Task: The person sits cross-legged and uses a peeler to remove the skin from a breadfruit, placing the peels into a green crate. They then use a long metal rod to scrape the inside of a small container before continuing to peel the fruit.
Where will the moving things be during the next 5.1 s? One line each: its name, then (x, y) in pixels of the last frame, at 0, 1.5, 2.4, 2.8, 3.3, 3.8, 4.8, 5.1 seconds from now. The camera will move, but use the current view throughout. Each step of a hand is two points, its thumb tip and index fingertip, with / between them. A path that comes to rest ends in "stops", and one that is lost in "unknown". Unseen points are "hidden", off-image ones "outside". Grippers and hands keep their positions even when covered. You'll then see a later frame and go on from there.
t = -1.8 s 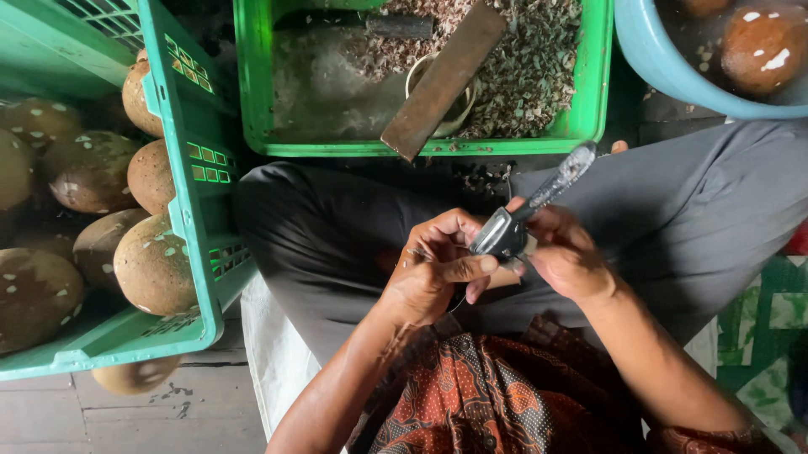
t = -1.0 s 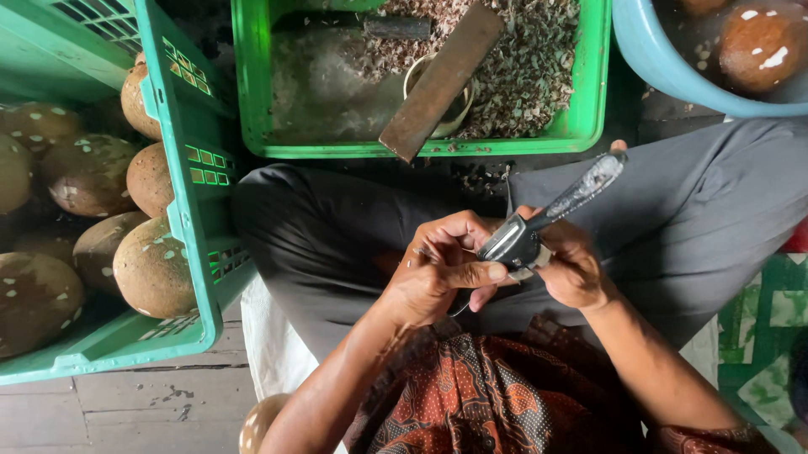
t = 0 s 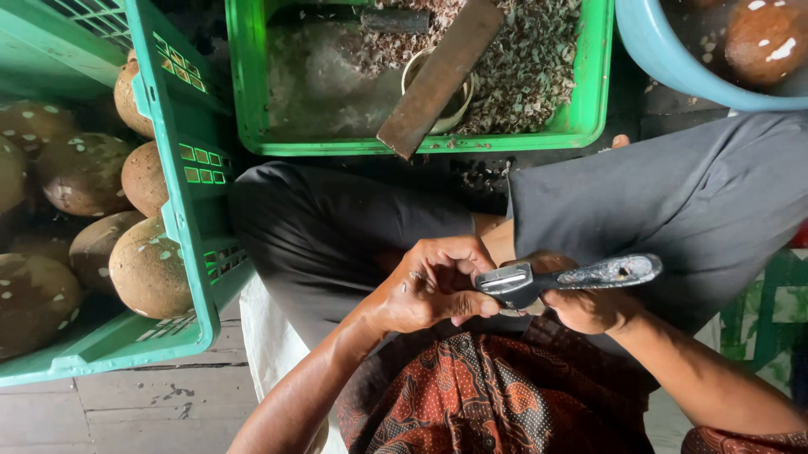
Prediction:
black two-handled peeler: (509, 284) (517, 299) (491, 310) (485, 300) (501, 312) (508, 331) (524, 340) (513, 301)
left hand: (497, 311)/(496, 288) (493, 316)/(479, 290) (466, 296)/(447, 311) (452, 300)/(441, 296) (459, 315)/(450, 286) (510, 265)/(470, 278) (522, 243)/(493, 269) (490, 248)/(468, 249)
right hand: (538, 291)/(509, 302) (519, 285)/(526, 323) (509, 302)/(493, 326) (502, 312)/(498, 323) (501, 303)/(501, 332) (523, 320)/(508, 338) (523, 322)/(511, 349) (518, 281)/(519, 327)

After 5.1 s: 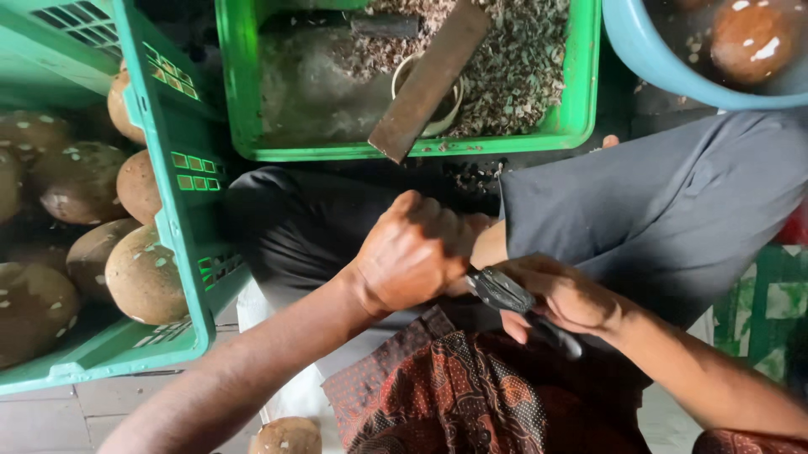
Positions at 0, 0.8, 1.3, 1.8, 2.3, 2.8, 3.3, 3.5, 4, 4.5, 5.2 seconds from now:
black two-handled peeler: (501, 291) (469, 171) (480, 144) (468, 164) (456, 179) (454, 167) (460, 199) (462, 211) (465, 191) (483, 154) (474, 158)
tan coconut with pale spots: (285, 440) (285, 440) (289, 445) outside (15, 252) (7, 85) stops
long brown sharpening stone: (429, 81) (429, 81) (429, 81) (429, 81) (429, 81) (429, 81) (429, 81) (429, 81) (429, 81) (434, 52) (304, 2)
left hand: (477, 239)/(456, 240) (336, 327)/(304, 302) (331, 428)/(269, 397) (219, 436)/(164, 427) (78, 214)/(26, 225) outside (660, 34)/outside (701, 25)/outside (659, 47)/outside (455, 101)/(430, 37) (318, 52)/(282, 33)
right hand: (507, 272)/(508, 317) (491, 173)/(476, 166) (503, 147)/(497, 139) (491, 163)/(484, 161) (476, 167)/(460, 161) (470, 156)/(469, 166) (454, 189)/(464, 185) (467, 172)/(466, 166) (469, 158)/(462, 154) (501, 143)/(489, 143) (487, 148)/(481, 147)

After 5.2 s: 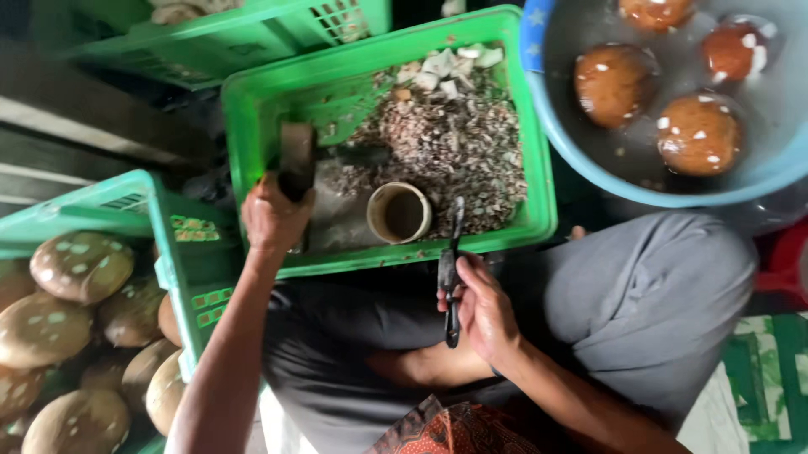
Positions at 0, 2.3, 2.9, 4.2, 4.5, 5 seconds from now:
black two-handled peeler: (449, 271) (452, 277) (476, 240) (378, 195) (379, 184) (414, 171)
wet reddish-brown coconut: (735, 50) outside (383, 187) (387, 209) (384, 205) (385, 202)
long brown sharpening stone: (297, 161) (295, 198) stops
left hand: (312, 194)/(282, 186) outside (407, 211)/(360, 154) (424, 225)/(358, 175) (424, 223)/(357, 174) (423, 240)/(349, 164)
right hand: (459, 262)/(456, 259) (463, 259)/(455, 254) (490, 231)/(483, 224) (375, 192)/(376, 189) (375, 192)/(376, 185) (407, 172)/(403, 169)

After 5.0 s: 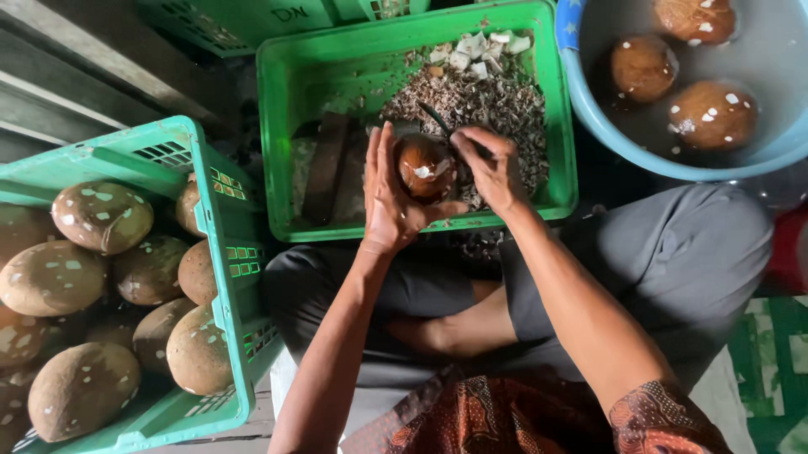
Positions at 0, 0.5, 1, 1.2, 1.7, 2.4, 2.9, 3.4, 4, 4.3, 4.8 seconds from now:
black two-handled peeler: (457, 139) (426, 134) (448, 133) (451, 132) (452, 138) (407, 180) (433, 147) (441, 146) (427, 129) (416, 146) (435, 159)
wet reddish-brown coconut: (425, 168) (422, 168) (429, 167) (430, 160) (420, 165) (407, 177) (417, 172) (417, 168) (423, 175) (417, 174) (426, 183)
left hand: (460, 207)/(394, 126) (456, 195)/(400, 140) (460, 198)/(402, 137) (460, 199)/(404, 139) (455, 202)/(393, 129) (444, 190)/(402, 152) (448, 199)/(402, 152) (450, 190)/(401, 137) (449, 198)/(403, 145) (447, 198)/(400, 147) (447, 214)/(418, 120)
right hand: (451, 139)/(445, 137) (417, 150)/(417, 147) (440, 145)/(440, 143) (443, 141)/(442, 138) (449, 141)/(445, 140) (388, 174)/(390, 168) (416, 151)/(414, 144) (439, 143)/(438, 141) (407, 135)/(408, 133) (399, 153)/(399, 152) (449, 146)/(447, 151)

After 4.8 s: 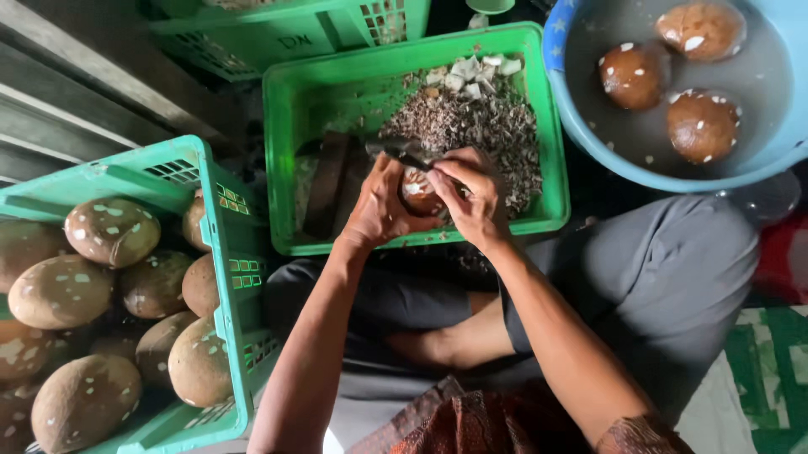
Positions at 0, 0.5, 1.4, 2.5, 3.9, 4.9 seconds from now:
black two-handled peeler: (429, 166) (481, 118) (501, 141) (407, 94) stops
worn metal two-handled peeler: hidden hidden hidden hidden outside (472, 160)
wet reddish-brown coconut: (420, 189) (413, 167) (310, 159) (313, 143) (377, 163) (367, 166)
left hand: (441, 219)/(411, 129) (449, 199)/(396, 133) (344, 159)/(282, 144) (347, 146)/(287, 125) (393, 183)/(378, 134) (478, 188)/(473, 183)
right hand: (442, 154)/(439, 158) (476, 125)/(474, 132) (486, 135)/(486, 130) (443, 34)/(442, 32) outside (474, 160)/(489, 132)

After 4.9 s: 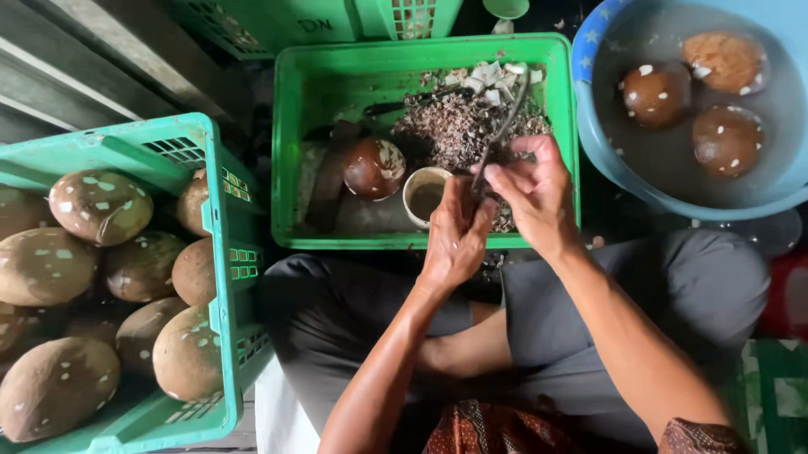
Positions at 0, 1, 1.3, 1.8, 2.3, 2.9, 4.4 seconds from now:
worn metal two-handled peeler: (484, 170) (479, 181) (478, 185) (472, 190) (329, 158) (380, 169) (521, 70)
left hand: (487, 200)/(482, 193) (468, 204)/(463, 165) (469, 210)/(465, 170) (462, 212)/(460, 173) (341, 170)/(336, 153) (370, 183)/(373, 165) (394, 188)/(348, 129)
right hand: (485, 170)/(502, 144) (478, 187)/(475, 192) (481, 190)/(479, 200) (471, 199)/(470, 196) (500, 157)/(497, 153) (380, 140)/(380, 114) (447, 104)/(433, 94)

